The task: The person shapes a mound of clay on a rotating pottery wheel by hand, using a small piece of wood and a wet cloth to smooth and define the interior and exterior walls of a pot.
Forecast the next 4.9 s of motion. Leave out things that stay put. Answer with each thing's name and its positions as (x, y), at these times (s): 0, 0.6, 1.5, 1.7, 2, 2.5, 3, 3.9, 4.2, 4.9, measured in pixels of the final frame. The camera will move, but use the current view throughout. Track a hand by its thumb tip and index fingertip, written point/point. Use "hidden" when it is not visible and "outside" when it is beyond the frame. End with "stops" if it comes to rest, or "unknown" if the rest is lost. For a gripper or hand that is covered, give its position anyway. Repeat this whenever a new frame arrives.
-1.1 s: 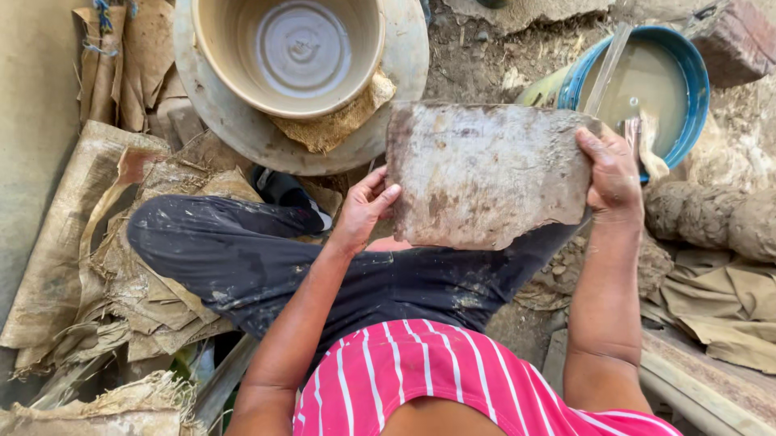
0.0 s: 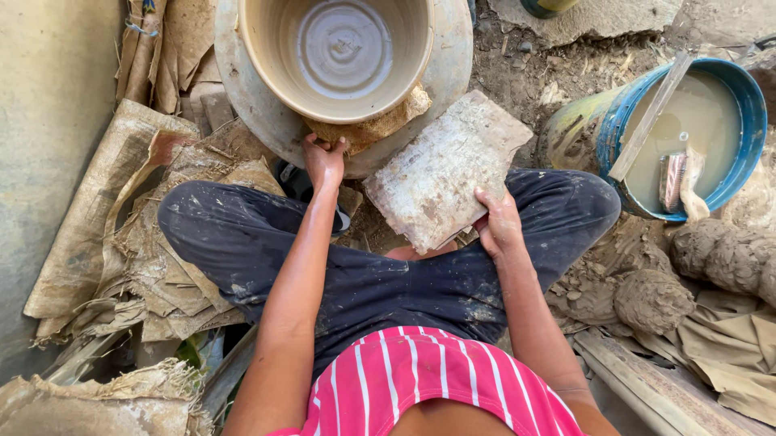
clay-stained flat board: (447, 171) (442, 167) (433, 168) (421, 167) (394, 155) hidden hidden hidden hidden hidden
wet clay pot: (337, 46) (337, 46) (337, 46) (339, 29) (333, 19) (331, 16) (358, 71) outside outside outside
tan piece of sackcloth: (373, 127) (379, 126) (383, 122) (382, 118) (375, 109) (387, 122) (403, 179) (487, 82) (517, 46) (533, 22)
left hand: (342, 139)/(316, 135) (351, 138)/(336, 137) (361, 132)/(361, 140) (359, 130)/(358, 135) (360, 129)/(361, 130) (373, 146)/(378, 152) (373, 198)/(378, 197) outside outside outside
right hand: (478, 190)/(480, 172) (473, 186)/(474, 169) (473, 178)/(463, 171) (452, 181)/(445, 171) (417, 174)/(407, 167) (404, 126)/(377, 127) (422, 111)/(398, 109) (505, 25)/(484, 23) outside outside/(583, 6)

